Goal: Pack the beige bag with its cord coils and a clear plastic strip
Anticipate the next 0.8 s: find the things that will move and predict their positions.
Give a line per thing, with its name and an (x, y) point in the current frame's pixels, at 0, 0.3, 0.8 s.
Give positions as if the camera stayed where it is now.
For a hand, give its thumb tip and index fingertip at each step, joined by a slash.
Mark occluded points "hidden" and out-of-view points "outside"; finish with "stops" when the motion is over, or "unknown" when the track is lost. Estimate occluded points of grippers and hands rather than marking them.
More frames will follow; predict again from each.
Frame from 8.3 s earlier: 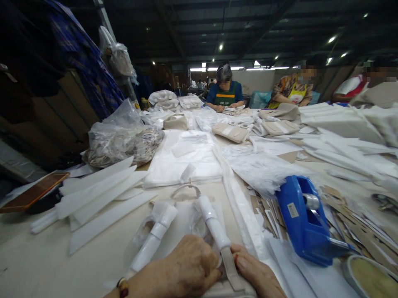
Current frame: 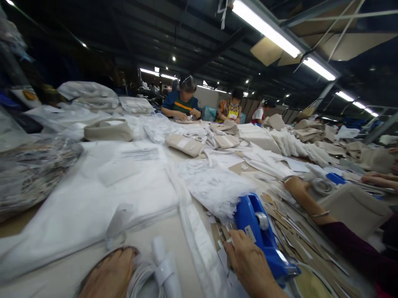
beige bag: hidden (139, 288) outside
right hand: (226, 242)/(223, 243) (191, 235)/(194, 228) (180, 257)/(174, 262)

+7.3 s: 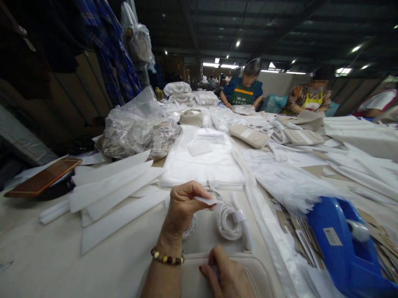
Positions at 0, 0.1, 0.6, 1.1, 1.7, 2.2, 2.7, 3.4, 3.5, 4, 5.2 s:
beige bag: hidden (212, 261) (208, 281) (208, 281) (208, 281) (208, 281) (211, 295) (211, 296) (212, 293) (211, 295) (213, 297)
clear plastic strip: (206, 201) (212, 206) (207, 263) (207, 293) outside outside outside outside outside outside outside
left hand: (216, 204)/(209, 200) (222, 209)/(213, 207) (203, 282)/(209, 282) (207, 297)/outside outside (204, 287)/(214, 286) outside/(216, 287) outside/(215, 286) outside/(216, 288) outside/(216, 288) outside/(216, 287)

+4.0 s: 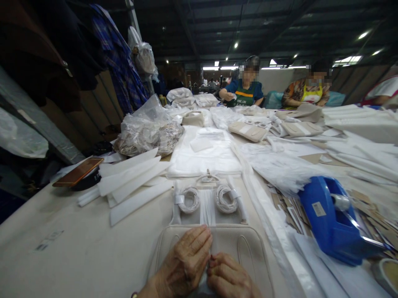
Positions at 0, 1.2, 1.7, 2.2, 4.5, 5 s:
clear plastic strip: (208, 248) (212, 271) (210, 269) (212, 276) hidden hidden
left hand: (206, 252)/(214, 239) (213, 267)/(214, 240) (215, 272)/(213, 240) (210, 272)/(214, 250) unknown

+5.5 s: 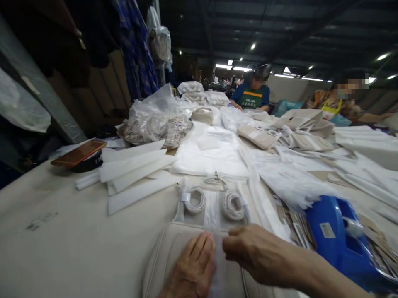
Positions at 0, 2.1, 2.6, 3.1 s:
clear plastic strip: (216, 240) hidden hidden (212, 228)
right hand: (232, 253)/(236, 266) outside outside (257, 268)/(253, 288)

